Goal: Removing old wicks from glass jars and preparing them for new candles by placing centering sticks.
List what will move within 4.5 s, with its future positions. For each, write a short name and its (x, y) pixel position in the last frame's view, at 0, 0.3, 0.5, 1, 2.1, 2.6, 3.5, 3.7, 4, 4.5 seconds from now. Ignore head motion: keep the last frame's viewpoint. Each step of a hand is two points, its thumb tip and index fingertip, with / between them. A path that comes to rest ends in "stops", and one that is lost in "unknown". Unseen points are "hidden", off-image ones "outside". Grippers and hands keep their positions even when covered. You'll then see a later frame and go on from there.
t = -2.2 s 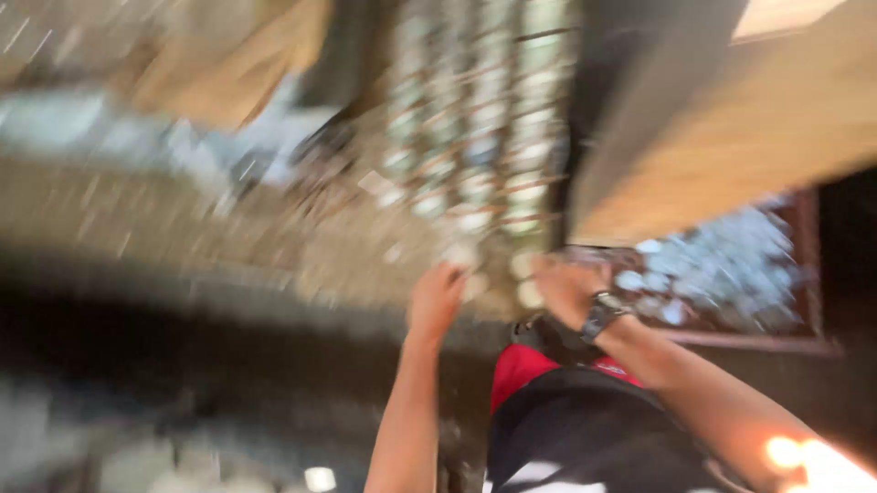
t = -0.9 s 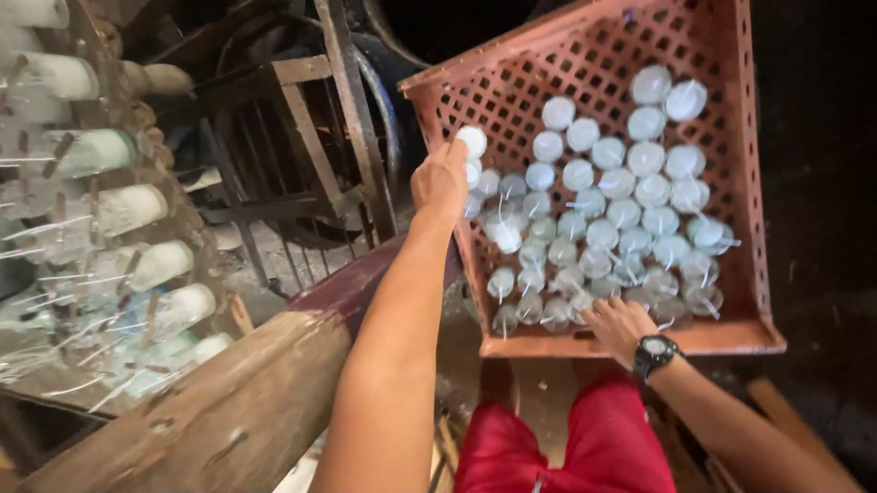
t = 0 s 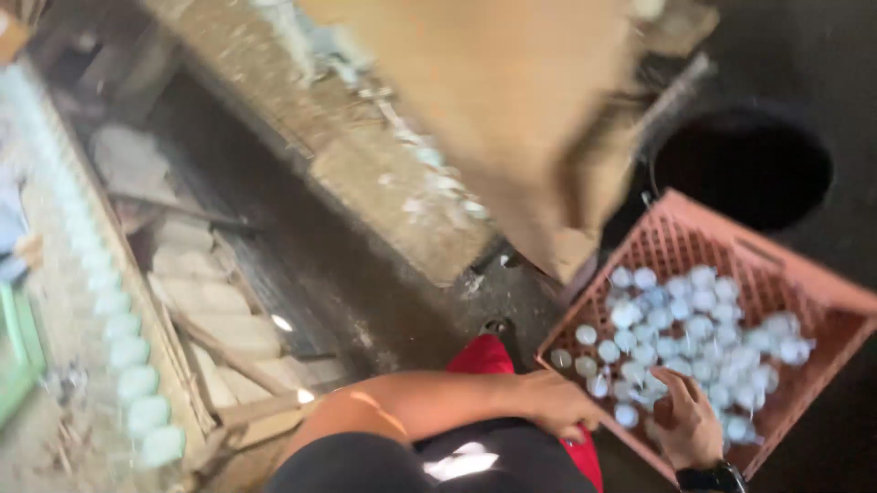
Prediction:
thin wooden centering stick: hidden hidden hidden (395, 61) (412, 41) (348, 19) hidden hidden hidden hidden
left hand: (582, 435)/(585, 422) (446, 264)/(447, 269) (374, 158)/(375, 162) (362, 95)/(360, 104) (409, 51)/(411, 65) (360, 29)/(364, 47) (438, 23)/(439, 36) (453, 32)/(455, 47) stops
right hand: (664, 410)/(651, 369) (543, 348)/(527, 331) (441, 300)/(435, 286) (380, 212)/(379, 205) (426, 64)/(427, 57) (449, 39)/(452, 37) (458, 32)/(458, 22) (464, 33)/(464, 28) (460, 28)/(462, 26) (456, 26)/(461, 28)

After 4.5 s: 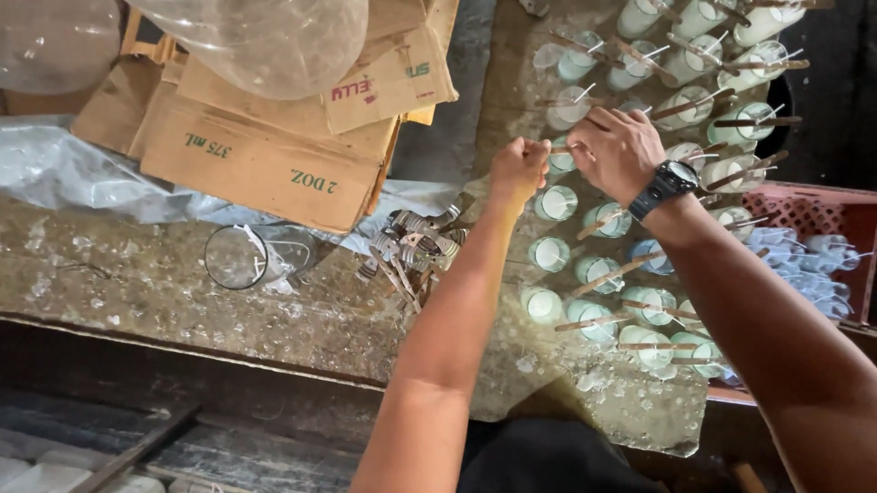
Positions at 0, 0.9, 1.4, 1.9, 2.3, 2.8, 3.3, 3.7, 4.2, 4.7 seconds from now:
thin wooden centering stick: (559, 149) (565, 149) (567, 151) (568, 149) (571, 148) (571, 148) (570, 149) (569, 147) (570, 153) (578, 148)
left hand: (548, 143)/(546, 156) (545, 139)/(543, 155) (545, 141)/(544, 157) (550, 144)/(546, 155) (552, 146)/(549, 157) (548, 144)/(545, 153) (548, 147)/(548, 154) (550, 143)/(544, 159) (550, 145)/(536, 141) (555, 136)/(556, 138)
right hand: (571, 145)/(578, 145) (574, 143)/(578, 146) (577, 146)/(577, 143) (576, 150)/(573, 148) (583, 150)/(581, 145) (576, 150)/(584, 148) (574, 151)/(580, 149) (568, 146)/(568, 148) (582, 155)/(584, 136) (594, 153)/(597, 143)

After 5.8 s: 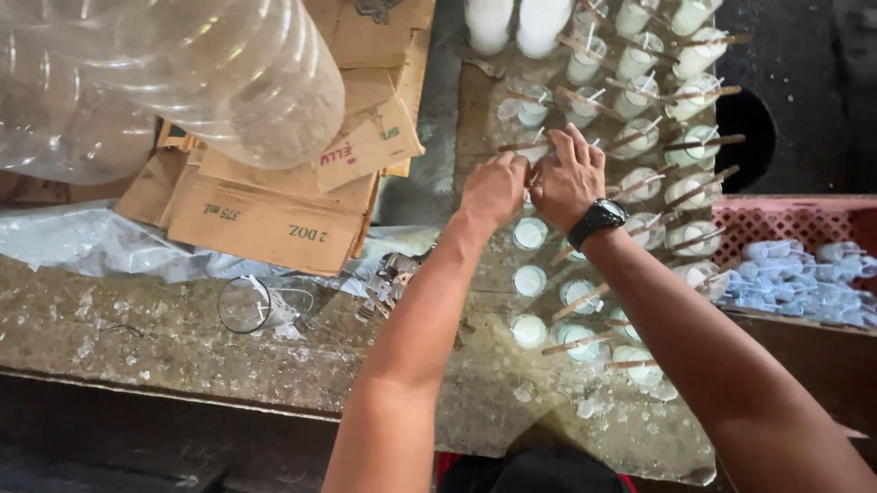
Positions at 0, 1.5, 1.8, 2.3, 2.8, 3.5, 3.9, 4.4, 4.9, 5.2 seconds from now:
thin wooden centering stick: (532, 178) (536, 176) (539, 165) (544, 174) (436, 267) (431, 272) (431, 272) hidden hidden hidden
left hand: (524, 190)/(521, 172) (522, 183)/(520, 193) (521, 182)/(522, 192) (503, 175)/(498, 182) (416, 262)/(413, 264) (575, 191)/(571, 197) (563, 191)/(562, 204) (554, 190)/(547, 195) (556, 192)/(547, 195) (572, 201)/(568, 200)
right hand: (536, 187)/(542, 179) (536, 187)/(538, 173) (531, 182)/(539, 170) (549, 189)/(550, 151) (621, 181)/(616, 164) (592, 190)/(601, 184) (584, 188)/(590, 181) (581, 190)/(585, 183) stops

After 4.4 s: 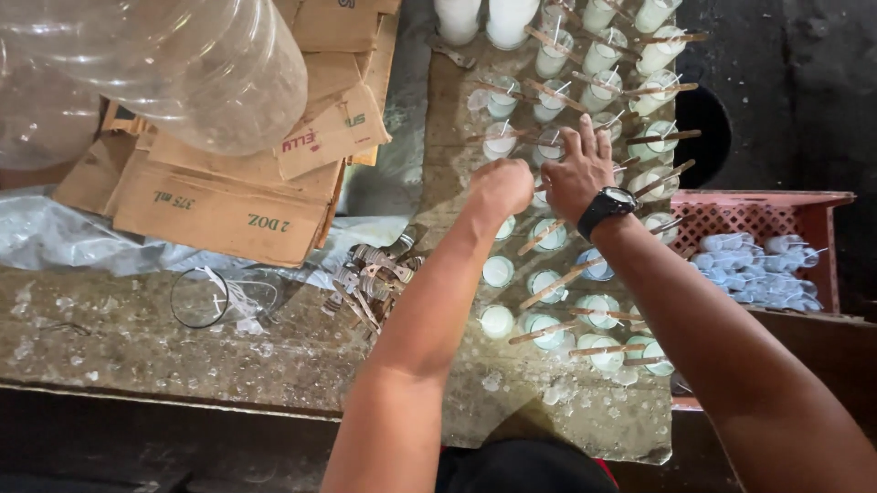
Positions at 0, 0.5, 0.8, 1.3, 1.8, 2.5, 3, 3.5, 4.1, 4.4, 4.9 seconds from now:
thin wooden centering stick: (540, 188) (536, 187) (539, 185) (545, 175) (547, 179) (402, 260) hidden hidden hidden hidden hidden
thin wooden centering stick: (543, 236) (543, 236) (543, 236) (543, 236) (543, 236) (543, 236) (547, 232) (537, 238) (543, 236) (547, 238) (466, 245)
left hand: (517, 184)/(510, 189) (518, 186)/(510, 189) (533, 195)/(530, 195) (534, 190)/(537, 202) (534, 180)/(528, 184) (408, 267)/(405, 254) (527, 243)/(519, 260) (524, 243)/(514, 253) (525, 251)/(524, 259) (532, 249)/(536, 252) (445, 262)/(437, 286)
right hand: (543, 185)/(547, 178) (545, 187)/(549, 182) (547, 188)/(549, 185) (552, 187)/(551, 178) (553, 203)/(556, 164) (543, 222)/(539, 211) (552, 237)/(554, 225) (546, 230)/(558, 226) (546, 237)/(550, 231) (545, 236)/(540, 224) (571, 248)/(565, 212)

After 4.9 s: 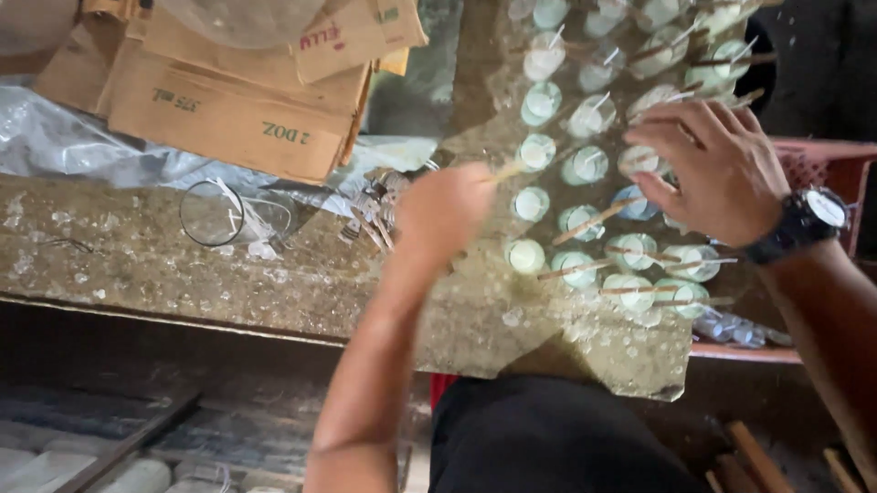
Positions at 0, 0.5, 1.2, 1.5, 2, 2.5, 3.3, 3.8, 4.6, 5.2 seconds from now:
bunch of pale green glass candles: (530, 204) (530, 204) (530, 204) (530, 204) (530, 204) (530, 204) (529, 198) (526, 188) (532, 157) (532, 151)
bunch of pale green glass candles: (581, 222) (581, 222) (581, 222) (581, 222) (581, 222) (581, 222) (578, 225) (570, 229) (571, 186) (561, 190)
thin wooden centering stick: (504, 171) (384, 177) stops
thin wooden centering stick: (591, 222) (579, 232) (577, 224) (581, 221) (429, 185) hidden hidden hidden hidden hidden
thin wooden centering stick: (574, 268) (574, 268) (574, 268) (574, 268) (574, 268) (435, 237) hidden hidden hidden hidden
left hand: (489, 185)/(477, 211) (536, 254)/(537, 249) (555, 241)/(552, 247) (561, 243)/(556, 232) (437, 227)/(419, 210) (450, 248)/(431, 232) (521, 249)/(512, 195) (527, 225)/(526, 175) (534, 192)/(529, 128) (529, 172)/(546, 130)
right hand: (629, 176)/(628, 134) (601, 224)/(602, 206) (582, 216)/(587, 205) (593, 228)/(594, 206) (585, 273)/(593, 262) (586, 250)/(590, 237) (576, 288)/(565, 219) (572, 287)/(561, 243) (568, 242)/(556, 169) (557, 248)/(557, 169)

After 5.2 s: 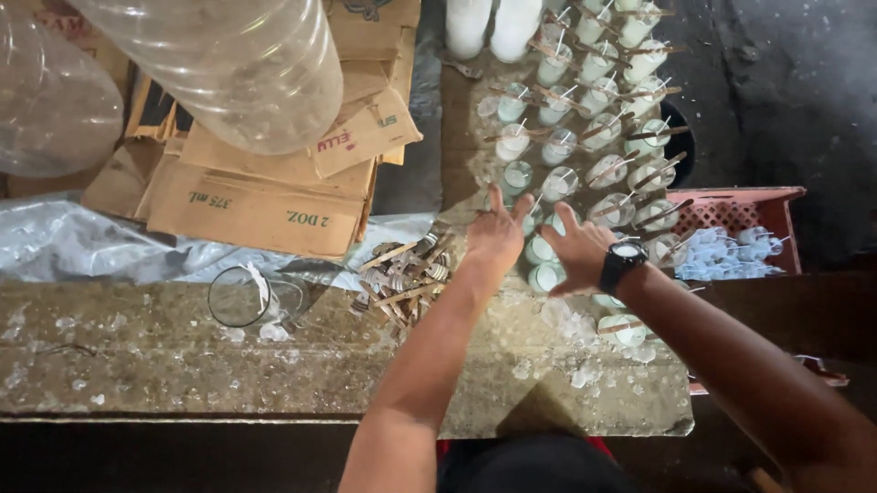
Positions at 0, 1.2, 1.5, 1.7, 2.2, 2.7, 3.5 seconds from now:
bunch of pale green glass candles: (518, 219) (512, 221) (503, 227) (510, 229) (546, 306) (843, 403) (695, 241)
bunch of pale green glass candles: (547, 249) (544, 261) (552, 298) (587, 343) outside (871, 491) (832, 300)
left hand: (520, 236)/(528, 201) (511, 232)/(515, 231) (498, 238)/(507, 229) (504, 239)/(512, 228) (539, 325)/(550, 304) (849, 392)/(839, 383) (708, 249)/(702, 238)
right hand: (554, 299)/(542, 231) (544, 271)/(539, 265) (562, 311)/(558, 310) (601, 358)/(596, 351) outside outside (847, 314)/(843, 306)

